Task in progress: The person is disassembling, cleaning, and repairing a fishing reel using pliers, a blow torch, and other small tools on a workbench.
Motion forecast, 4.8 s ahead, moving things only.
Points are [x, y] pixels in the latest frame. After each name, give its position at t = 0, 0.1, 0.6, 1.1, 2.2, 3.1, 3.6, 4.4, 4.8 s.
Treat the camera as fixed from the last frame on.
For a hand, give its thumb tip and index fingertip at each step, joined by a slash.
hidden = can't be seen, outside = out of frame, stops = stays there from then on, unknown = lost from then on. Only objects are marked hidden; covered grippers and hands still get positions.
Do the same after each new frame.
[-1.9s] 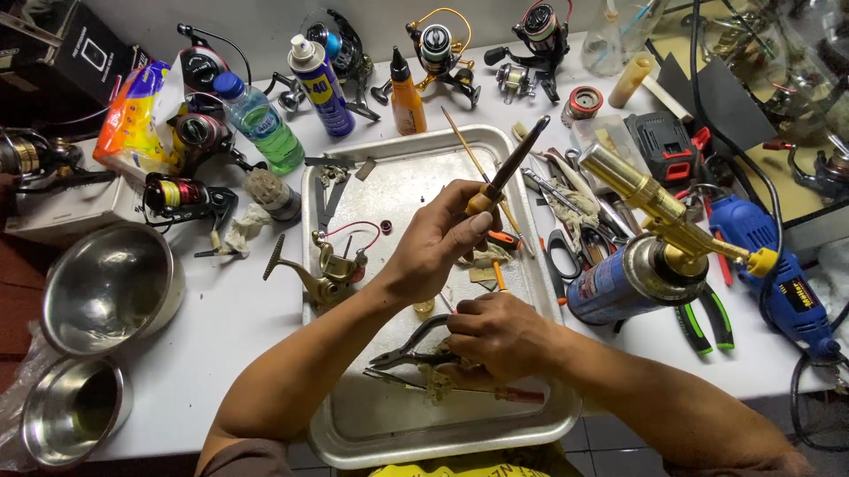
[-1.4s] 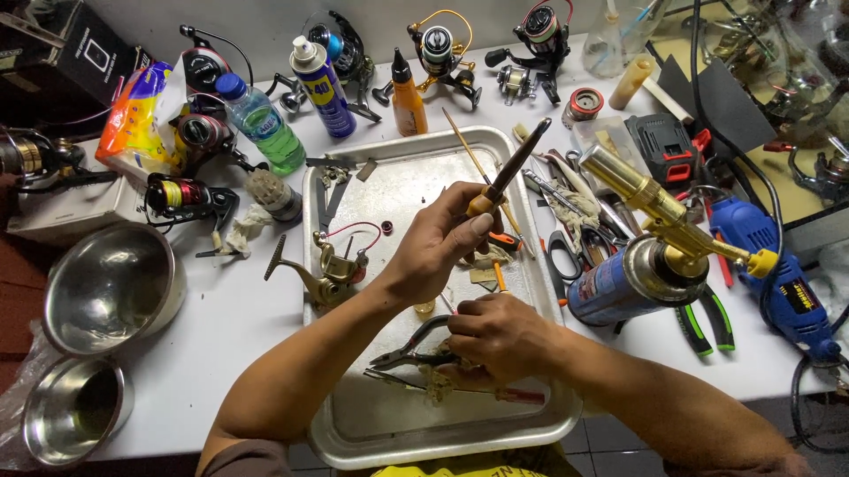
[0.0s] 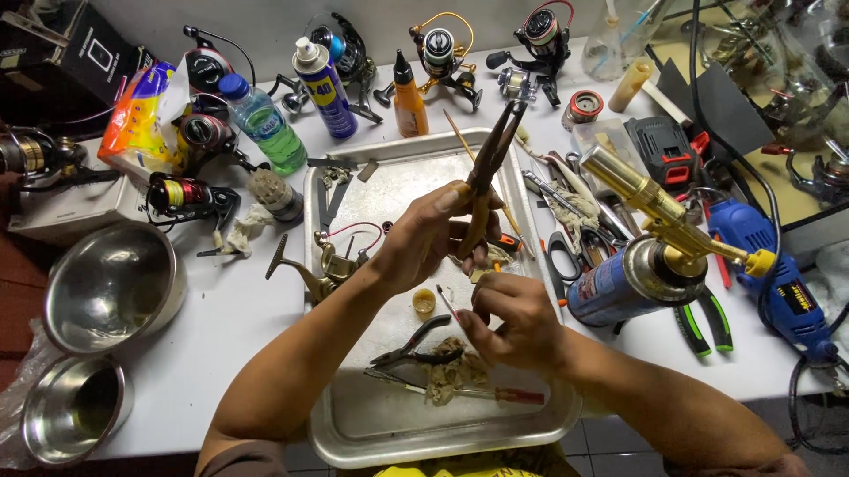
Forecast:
yellow-handled long-nose pliers: [479, 184] [478, 187] [469, 207] [468, 221] [454, 259] [489, 203] [487, 200] [489, 191] [489, 194]
left hand: [453, 192]/[499, 199] [443, 188]/[499, 201] [399, 188]/[461, 213] [427, 252]/[426, 188] [376, 265]/[491, 293] [466, 217]/[512, 209] [463, 215]/[505, 209] [470, 214]/[498, 194] [472, 218]/[499, 196]
right hand: [462, 314]/[484, 328] [461, 297]/[484, 318] [483, 257]/[460, 223] [436, 248]/[444, 209] [451, 300]/[418, 282] [521, 256]/[484, 246] [506, 257]/[481, 247] [501, 263]/[474, 250] [499, 263]/[474, 252]

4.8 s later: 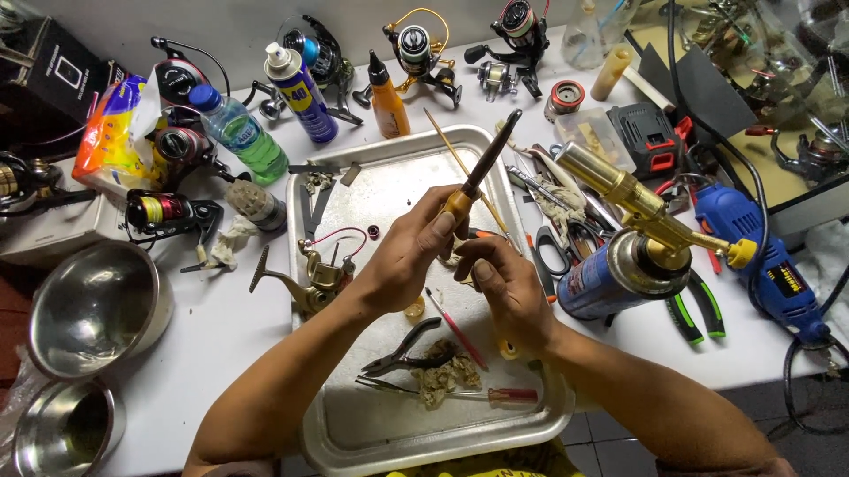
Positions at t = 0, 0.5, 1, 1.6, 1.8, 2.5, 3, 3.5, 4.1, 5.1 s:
right hand: [481, 263]/[457, 252] [476, 265]/[454, 257] [474, 264]/[452, 261] [474, 265]/[453, 265] [473, 265]/[453, 264] [466, 269]/[448, 271] [431, 289]/[435, 287] [438, 287]/[443, 289] [440, 287]/[445, 289] [442, 278]/[448, 284]

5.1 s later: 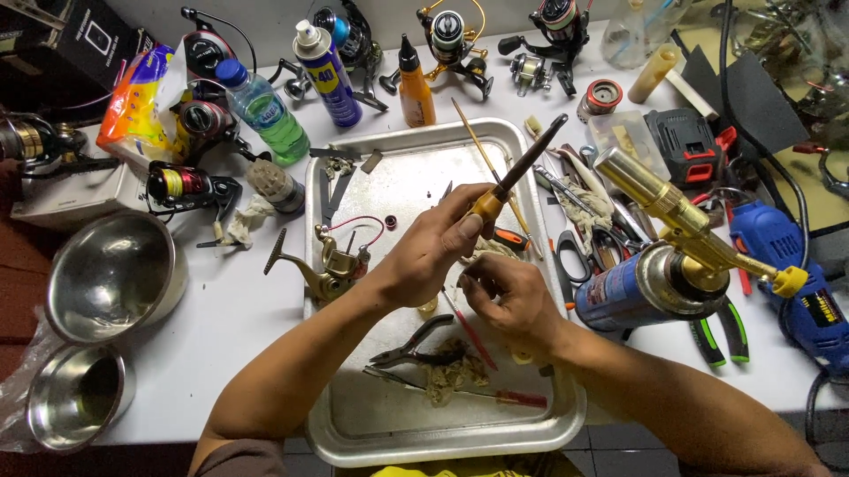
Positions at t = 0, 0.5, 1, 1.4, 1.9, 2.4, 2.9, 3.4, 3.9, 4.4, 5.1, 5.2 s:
right hand: [459, 277]/[464, 284] [462, 276]/[465, 282] [461, 275]/[463, 281] [463, 274]/[466, 281] [463, 272]/[466, 281] [461, 276]/[465, 281] [460, 274]/[460, 281] [474, 279]/[481, 261] [455, 333]/[450, 317] [464, 303]/[463, 298] [526, 317]/[504, 234] [511, 302]/[508, 231]

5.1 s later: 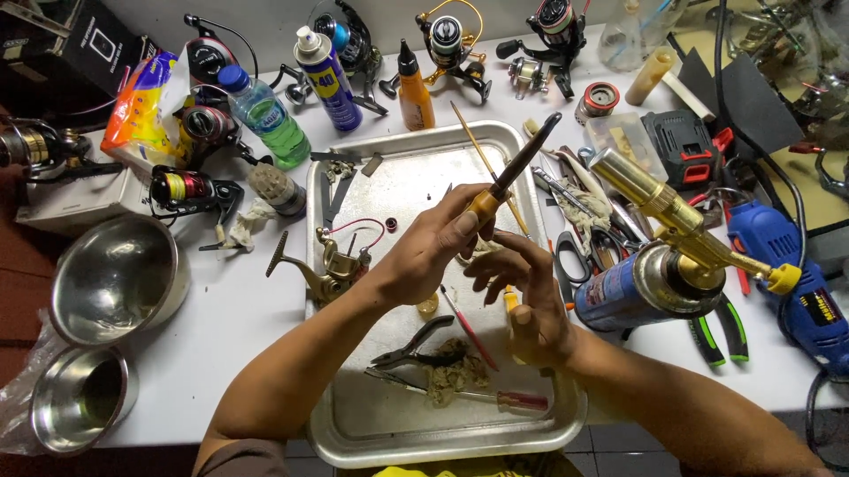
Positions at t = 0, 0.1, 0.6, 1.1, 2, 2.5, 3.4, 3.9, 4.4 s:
right hand: [524, 315]/[502, 234] [510, 301]/[506, 231] [481, 291]/[499, 222] [470, 289]/[481, 225] [508, 266]/[487, 253] [540, 238]/[485, 238] [544, 238]/[480, 243] stops

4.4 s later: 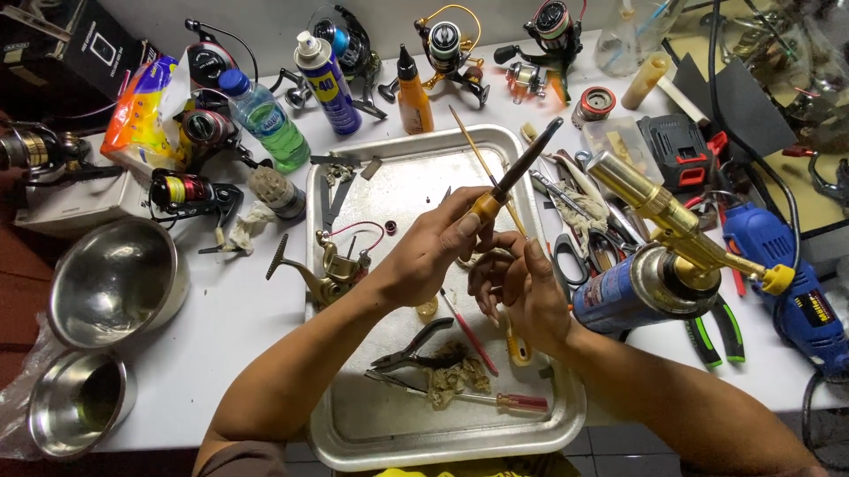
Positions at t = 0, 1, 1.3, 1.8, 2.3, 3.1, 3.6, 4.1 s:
left hand: [469, 217]/[500, 193] [472, 216]/[502, 192] [468, 214]/[504, 195] [462, 207]/[512, 198] [457, 205]/[516, 201] [464, 211]/[518, 211] [470, 217]/[505, 197] [471, 219]/[500, 195]
right hand: [535, 241]/[477, 246] [530, 247]/[482, 250] [521, 249]/[481, 251] [507, 252]/[485, 254] [523, 243]/[491, 254] stops

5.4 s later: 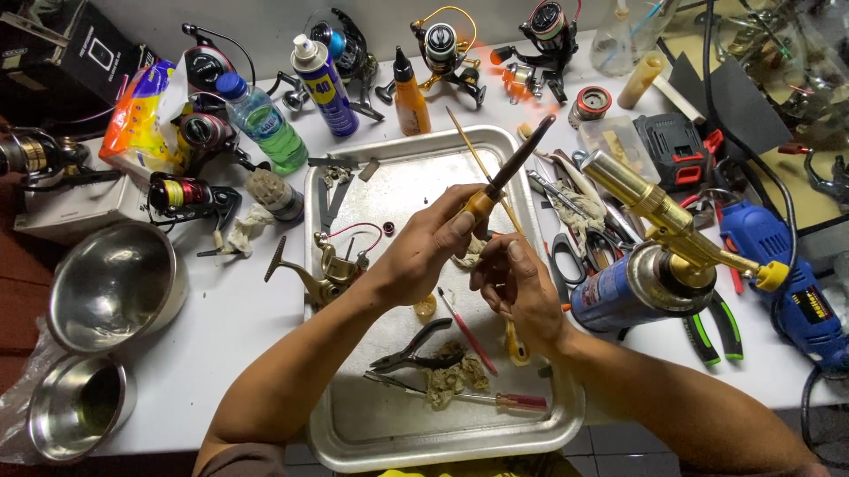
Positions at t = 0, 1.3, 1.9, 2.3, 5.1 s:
yellow-handled long-nose pliers: [488, 196] [492, 199] [490, 196] [486, 197] [333, 343]
left hand: [466, 216]/[496, 190] [469, 220]/[501, 197] [465, 219]/[496, 196] [462, 217]/[493, 194] [335, 370]/[314, 323]

